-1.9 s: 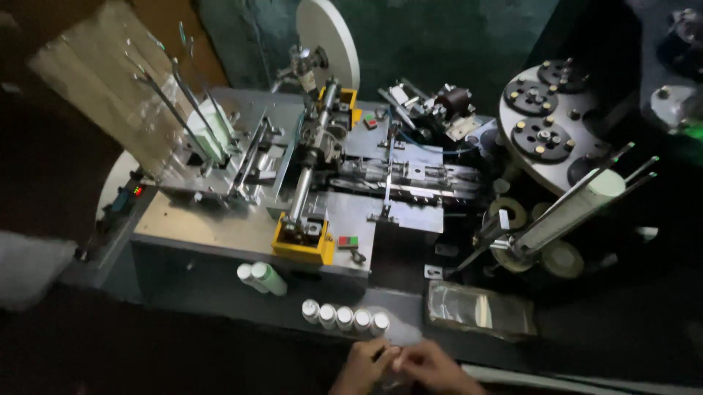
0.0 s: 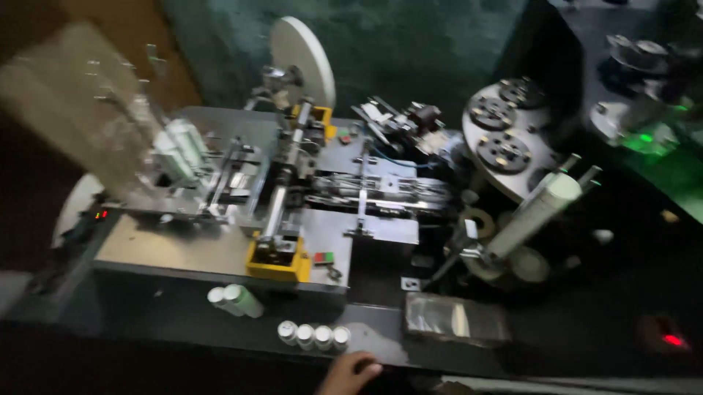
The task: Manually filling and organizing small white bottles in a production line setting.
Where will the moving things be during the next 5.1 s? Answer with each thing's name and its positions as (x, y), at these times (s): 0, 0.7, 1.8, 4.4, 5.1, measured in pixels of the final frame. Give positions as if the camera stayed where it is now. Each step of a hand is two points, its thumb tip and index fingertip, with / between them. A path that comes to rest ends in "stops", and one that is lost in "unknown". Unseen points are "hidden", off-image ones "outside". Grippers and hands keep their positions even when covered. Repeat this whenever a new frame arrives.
clear plastic sleeve: hidden (411, 332) (357, 390) hidden hidden
clear plastic sleeve: hidden hidden hidden (428, 325) (375, 357)
left hand: (377, 372)/(373, 366) (376, 372)/(366, 354) (355, 360)/(350, 368) unknown
right hand: (425, 389)/(427, 381) (418, 340)/(424, 342) outside (429, 322)/(434, 322) (387, 361)/(391, 340)

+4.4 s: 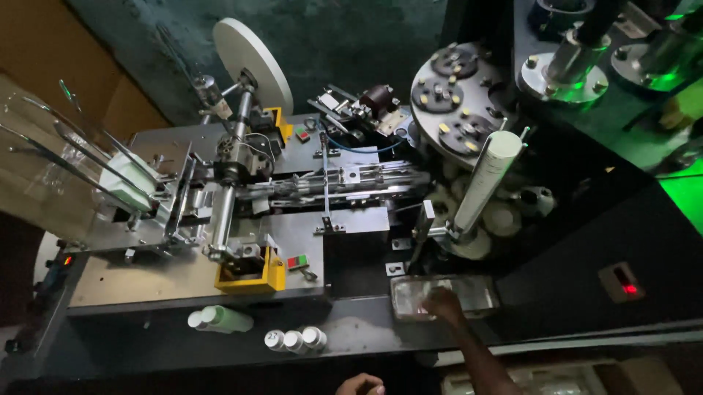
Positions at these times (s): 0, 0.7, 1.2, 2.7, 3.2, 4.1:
short white paper cup stack: (313, 338) (313, 338) (313, 338) (371, 360) (383, 379) hidden
clear plastic sleeve: (423, 301) (361, 349) (340, 371) (376, 358) (385, 378) hidden
right hand: (423, 297)/(429, 296) (371, 353)/(373, 330) (345, 387)/(338, 384) (351, 377)/(350, 368) (385, 381)/(384, 362) (383, 337)/(387, 333)

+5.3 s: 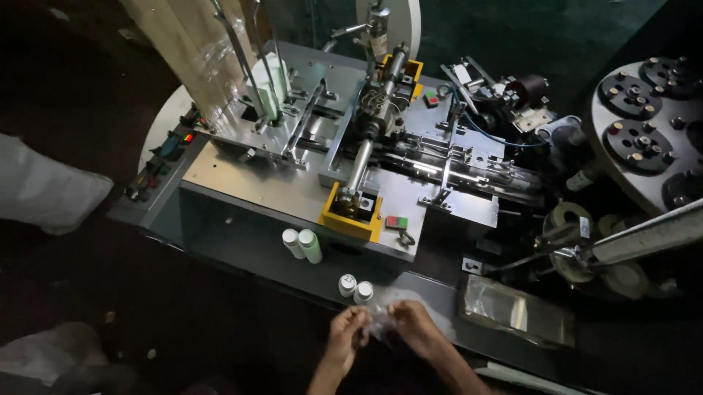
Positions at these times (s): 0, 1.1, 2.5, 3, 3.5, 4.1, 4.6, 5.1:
short white paper cup stack: (364, 292) (416, 330) hidden hidden hidden hidden hidden hidden
long white paper cup stack: (654, 235) (654, 235) outside (427, 323) (435, 316) (344, 340) (353, 330) (351, 328)
short white paper cup stack: hidden hidden hidden hidden hidden (383, 302) (364, 298) (365, 294)
clear plastic sleeve: (377, 321) (415, 330) hidden hidden hidden hidden hidden hidden
left hand: (362, 313)/(367, 312) (398, 325)/(395, 320) (410, 311)/(412, 300) (373, 234)/(374, 202) (401, 353)/(391, 324) (350, 351)/(343, 338) (356, 345)/(355, 329) (355, 343)/(354, 328)
right hand: (396, 304)/(389, 311) (405, 302)/(401, 304) outside (485, 353)/(486, 321) (428, 328)/(432, 305) (373, 311)/(382, 294) (355, 308)/(364, 285) (355, 302)/(362, 282)

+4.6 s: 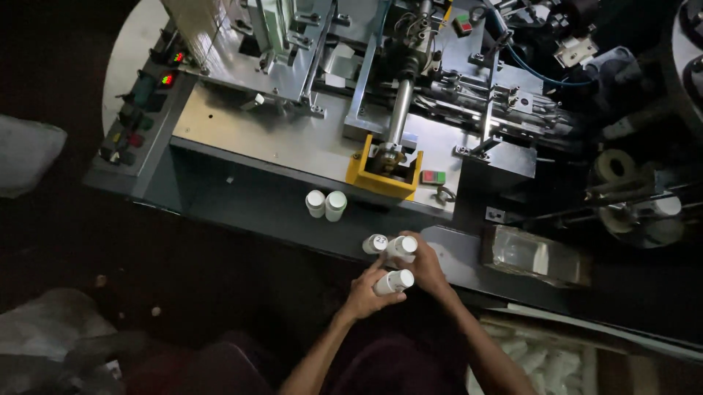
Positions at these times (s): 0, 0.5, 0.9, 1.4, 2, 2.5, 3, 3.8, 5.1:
long white paper cup stack: (394, 282) (392, 281) (389, 276) (387, 277) (387, 281) (374, 228) (365, 263) hidden hidden
white paper cup stack: (315, 203) (315, 203) (315, 203) (315, 203) (315, 203) (315, 203) (347, 252) (402, 286) (462, 287)
short white paper cup stack: hidden hidden (422, 241) (432, 259) (416, 248) stops
left hand: (402, 298)/(395, 280) (401, 296)/(394, 280) (399, 291)/(393, 271) (396, 289)/(387, 261) (393, 295)/(385, 275) (353, 269)/(339, 246) (334, 240)/(340, 220) (409, 300)/(401, 279) (442, 303)/(438, 277)
right hand: (394, 260)/(402, 235) (395, 254)/(400, 234) (408, 258)/(412, 238) (411, 275)/(416, 258) (408, 280)/(418, 261) (362, 236)/(369, 210) (357, 276)/(365, 254) (432, 265)/(442, 248) (444, 308)/(450, 289)

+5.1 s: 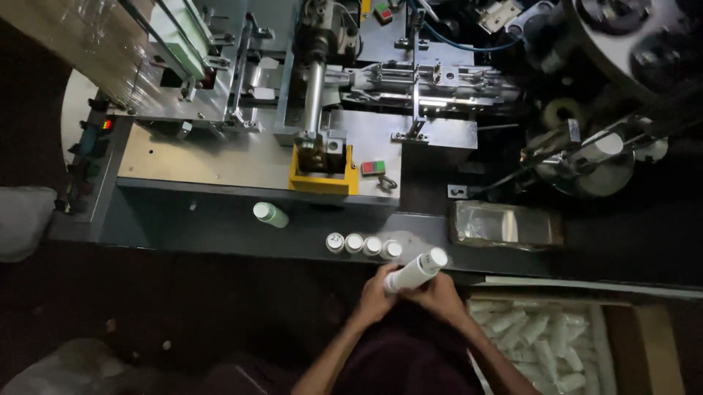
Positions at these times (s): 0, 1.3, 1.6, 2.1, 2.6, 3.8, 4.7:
white paper cup stack: (415, 271) (253, 202) (258, 206) (343, 269) (447, 277) hidden hidden
pale green paper cup stack: (270, 215) (271, 204) (267, 210) (352, 281) (424, 280) (487, 263) (486, 251)
left hand: (403, 290)/(396, 265) (274, 201)/(247, 193) (282, 208)/(262, 205) (356, 289)/(353, 279) (415, 294)/(405, 279) (424, 299)/(430, 271) (431, 290)/(441, 277)
right hand: (404, 294)/(409, 275) (420, 273)/(428, 250) (434, 284)/(441, 265) (407, 304)/(407, 267) (421, 294)/(428, 274) (445, 283)/(451, 266) (444, 263)/(454, 237)

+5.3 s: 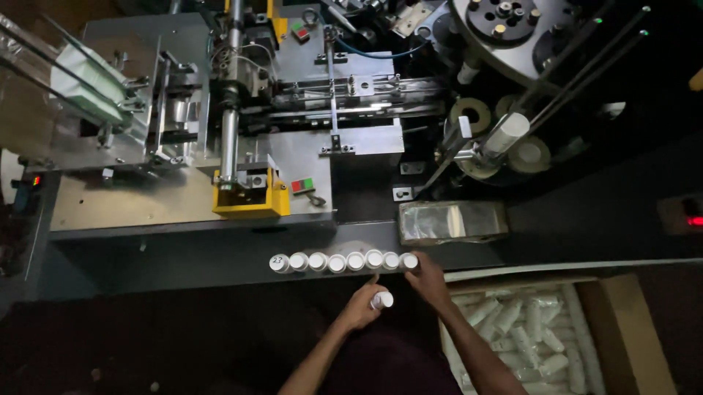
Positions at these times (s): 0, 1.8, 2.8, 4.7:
short white paper cup stack: (409, 261) (394, 258) (394, 258) (408, 276)
small stack of a few paper cups: (381, 301) (261, 260) stops
clear plastic sleeve: hidden (433, 214) (362, 274) (399, 267)
left hand: (380, 307)/(386, 290) (339, 311)/(325, 290) (358, 255)/(356, 273) (395, 262)/(387, 260)
right hand: (406, 270)/(412, 250) (428, 228)/(424, 215) (368, 298)/(362, 291) (416, 268)/(409, 265)

